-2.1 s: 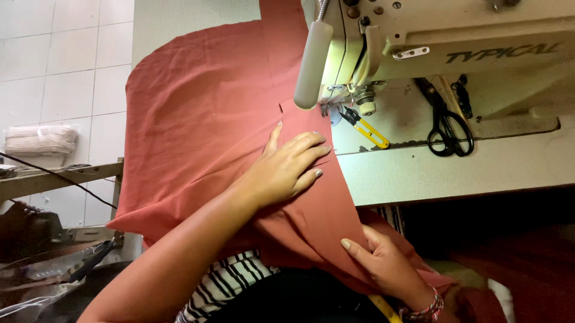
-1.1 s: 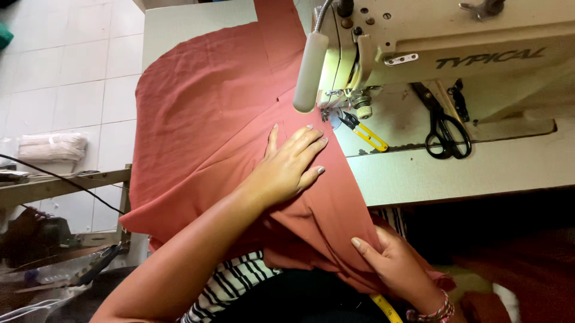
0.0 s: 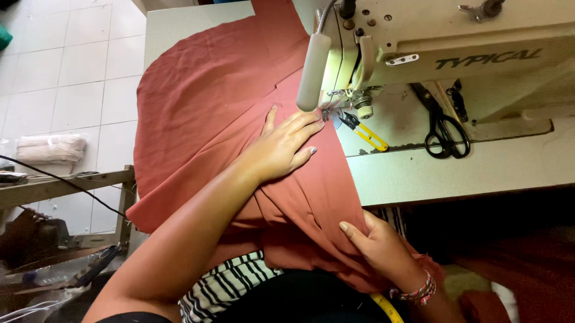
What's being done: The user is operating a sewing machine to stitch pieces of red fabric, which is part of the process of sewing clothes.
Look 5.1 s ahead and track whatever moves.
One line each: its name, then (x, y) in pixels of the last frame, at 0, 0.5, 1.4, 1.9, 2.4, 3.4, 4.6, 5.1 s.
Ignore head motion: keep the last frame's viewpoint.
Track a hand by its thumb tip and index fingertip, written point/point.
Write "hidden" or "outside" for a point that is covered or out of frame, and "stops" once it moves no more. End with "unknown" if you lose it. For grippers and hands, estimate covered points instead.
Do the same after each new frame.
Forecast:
red fabric garment: (244, 136) (245, 144) (225, 197) (216, 204) (221, 203) (243, 174) (242, 156) (241, 152)
left hand: (312, 148)/(321, 125) (342, 202)/(364, 188) outside/(273, 300) outside/(240, 322) outside (265, 228)/(262, 196) (319, 207)/(324, 171) (320, 172)/(319, 138)
right hand: (343, 224)/(338, 211) (365, 263)/(376, 265) outside (299, 265)/(288, 255) (298, 227)/(294, 218) (348, 257)/(337, 255) (336, 241)/(325, 238) (334, 197)/(328, 191)

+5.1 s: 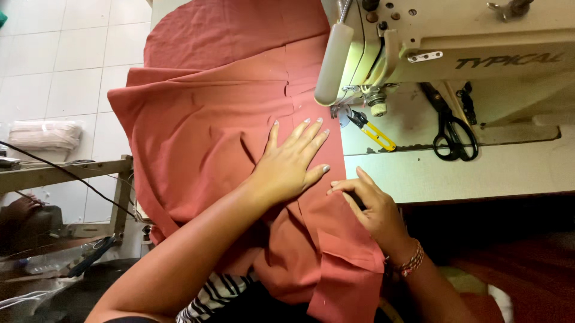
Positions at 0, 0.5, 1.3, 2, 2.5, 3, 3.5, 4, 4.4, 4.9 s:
red fabric garment: (247, 145) (244, 135) (250, 129) (240, 143) (239, 141) (239, 137) (237, 131) stops
left hand: (326, 169)/(326, 134) (321, 131)/(319, 100) (268, 170)/(257, 138) (313, 207)/(324, 195) (321, 223)/(336, 211) (322, 206)/(336, 187) (318, 166)/(332, 149) (323, 169)/(329, 154) (322, 172)/(330, 148) (318, 161)/(327, 138)
right hand: (340, 194)/(333, 189) (339, 154)/(330, 148) (362, 233)/(358, 212) (336, 260)/(334, 256) (333, 261)/(329, 260) (338, 255)/(334, 253) (341, 246)/(337, 243) (344, 247)/(338, 244) (340, 245)/(336, 242) (339, 240)/(333, 234)

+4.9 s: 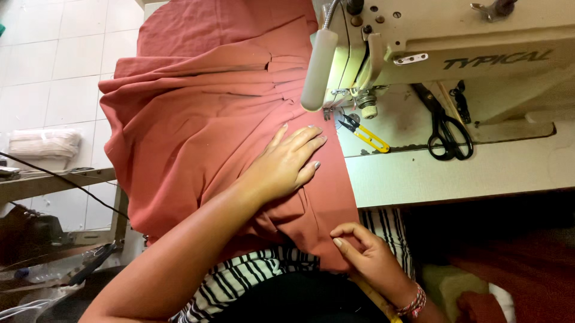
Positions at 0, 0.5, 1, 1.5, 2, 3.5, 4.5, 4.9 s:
red fabric garment: (232, 131) (230, 130) (235, 131) (231, 138) (232, 158) (230, 165) (232, 141) (231, 127)
left hand: (315, 163)/(323, 140) (313, 149)/(322, 125) (261, 191)/(256, 157) (263, 203)/(274, 186) outside/(318, 304) outside (276, 193)/(267, 160) (270, 175)/(273, 144)
right hand: (338, 242)/(332, 236) (338, 236)/(331, 227) (367, 244)/(371, 217) (331, 272)/(332, 254) (346, 280)/(368, 259) (345, 311)/(340, 282) (354, 273)/(344, 265) (343, 271)/(334, 269)

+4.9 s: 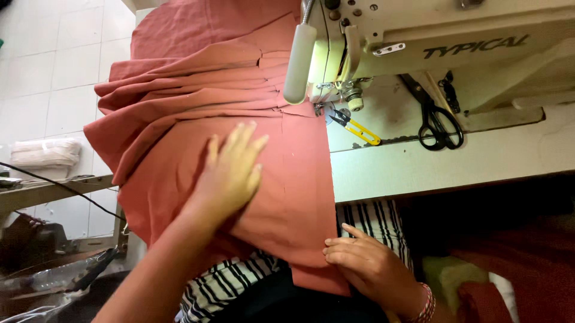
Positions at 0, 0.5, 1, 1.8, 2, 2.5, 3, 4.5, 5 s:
red fabric garment: (220, 126) (222, 135) (217, 122) (216, 103) (213, 96) (222, 102) (222, 99) (209, 91) (207, 88)
left hand: (262, 172)/(264, 141) (319, 204)/(323, 173) (315, 166)/(320, 139) (307, 119)/(302, 79) (306, 113)/(303, 72) (325, 209)/(328, 176) (313, 170)/(314, 165) (303, 132)/(310, 126) (301, 123)/(310, 117)
right hand: (336, 262)/(327, 260) (338, 246)/(327, 245) (331, 205)/(327, 201) (327, 144)/(319, 139) (327, 142)/(316, 136) (336, 184)/(328, 177) (346, 164)/(338, 158) (337, 136)/(323, 125) (339, 138)/(324, 133)

